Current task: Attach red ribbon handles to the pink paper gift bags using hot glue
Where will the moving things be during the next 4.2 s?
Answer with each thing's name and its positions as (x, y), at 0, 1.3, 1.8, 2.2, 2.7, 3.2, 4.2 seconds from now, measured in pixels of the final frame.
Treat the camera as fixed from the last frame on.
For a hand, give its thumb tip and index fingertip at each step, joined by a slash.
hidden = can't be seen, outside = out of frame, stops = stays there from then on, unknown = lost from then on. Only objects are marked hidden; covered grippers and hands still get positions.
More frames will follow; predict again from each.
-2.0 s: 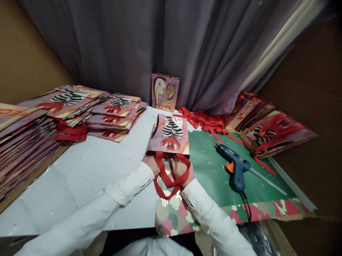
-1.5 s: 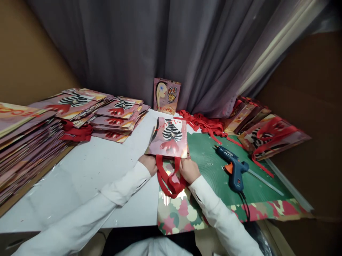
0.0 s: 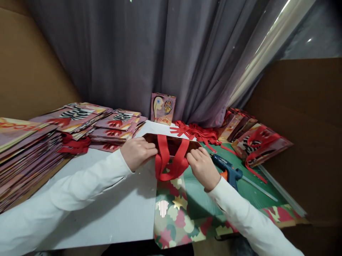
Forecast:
pink paper gift bag with red handles: (172, 144) (174, 144) (161, 162) (162, 161) (161, 177) (158, 178) (159, 154)
right hand: (189, 156)/(189, 163) (192, 160)/(196, 155) (192, 176)/(191, 172) (191, 177)/(190, 172) (187, 151)/(190, 144) (180, 150)/(180, 150) (175, 169)/(177, 159)

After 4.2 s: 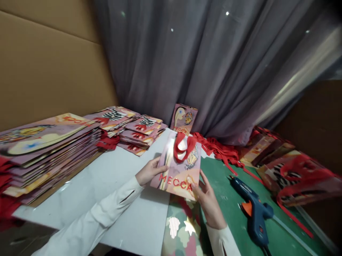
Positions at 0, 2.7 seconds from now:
pink paper gift bag with red handles: (179, 165) (73, 125)
pink paper gift bag: (184, 119) (185, 161)
left hand: (171, 168)/(172, 159) (174, 192)/(184, 185)
right hand: (193, 184)/(194, 173) (176, 185)/(177, 177)

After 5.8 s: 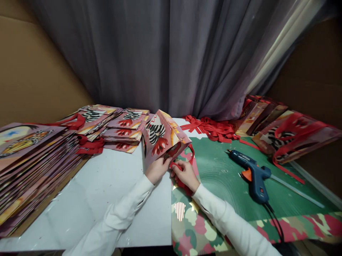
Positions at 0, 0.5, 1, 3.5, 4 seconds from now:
red ribbon handle: (182, 174) (181, 167) (179, 174) (189, 184) (190, 184)
left hand: (170, 157)/(168, 154) (169, 160)/(168, 155) (169, 161)/(169, 161) (171, 163)/(172, 161) (176, 163)/(171, 156)
right hand: (170, 165)/(172, 170) (175, 164)/(174, 166) (171, 164)/(173, 164) (178, 161)/(181, 168) (181, 166)/(179, 169)

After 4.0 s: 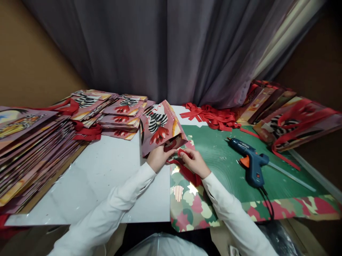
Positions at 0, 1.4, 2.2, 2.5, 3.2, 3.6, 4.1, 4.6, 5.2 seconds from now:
pink paper gift bag: (161, 129) (164, 130) (168, 132) (172, 132) (177, 130) (177, 134) (180, 130) (181, 129) (183, 132)
red ribbon handle: (188, 170) (185, 172) (188, 176) (188, 173) (190, 172) (188, 176) (188, 176) (188, 176) (191, 179)
left hand: (175, 150)/(170, 144) (173, 151)/(168, 152) (174, 155)/(174, 148) (169, 156)/(171, 153) (174, 155)/(174, 150) (168, 156)/(167, 156) (171, 164)/(177, 163) (165, 166)/(177, 159) (167, 166)/(179, 159)
right hand: (180, 152)/(178, 156) (179, 149)/(180, 152) (179, 149)/(179, 161) (186, 143)/(185, 155) (191, 142)/(188, 155) (188, 146)/(192, 134) (188, 140)/(185, 136) (192, 147)/(188, 137) (200, 184)/(196, 177)

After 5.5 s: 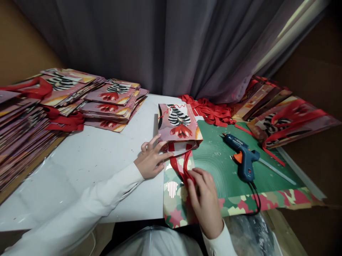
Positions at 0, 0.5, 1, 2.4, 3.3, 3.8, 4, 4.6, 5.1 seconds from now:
red ribbon handle: (184, 174) (175, 169) (179, 177) (187, 180) stops
blue hot glue gun: (244, 154) (244, 154) (244, 154) (244, 154) (243, 152) (270, 163) (249, 161) (196, 156) (191, 155)
left hand: (161, 162)/(175, 154) (163, 163)/(174, 155) (163, 164)/(175, 155) (164, 166)/(176, 158) (165, 166)/(177, 159) (166, 166)/(177, 159) (165, 166)/(178, 159) (161, 167)/(176, 161) (160, 169)/(176, 160)
right hand: (191, 181)/(187, 172) (175, 179)/(172, 173) (187, 167)/(184, 160) (195, 164)/(192, 164) (237, 163)/(245, 166) (257, 178)/(248, 172) unknown

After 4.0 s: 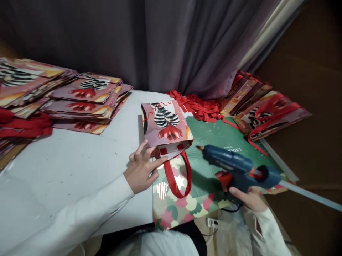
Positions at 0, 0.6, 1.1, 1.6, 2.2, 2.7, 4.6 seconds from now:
blue hot glue gun: (238, 155) (187, 152) (182, 150) (182, 151) (190, 152) (196, 151) hidden
left hand: (154, 167)/(167, 159) (150, 169)/(166, 161) (148, 171)/(165, 160) (148, 172)/(165, 160) (149, 172)/(167, 159) (154, 173)/(167, 161) (159, 175)/(168, 162)

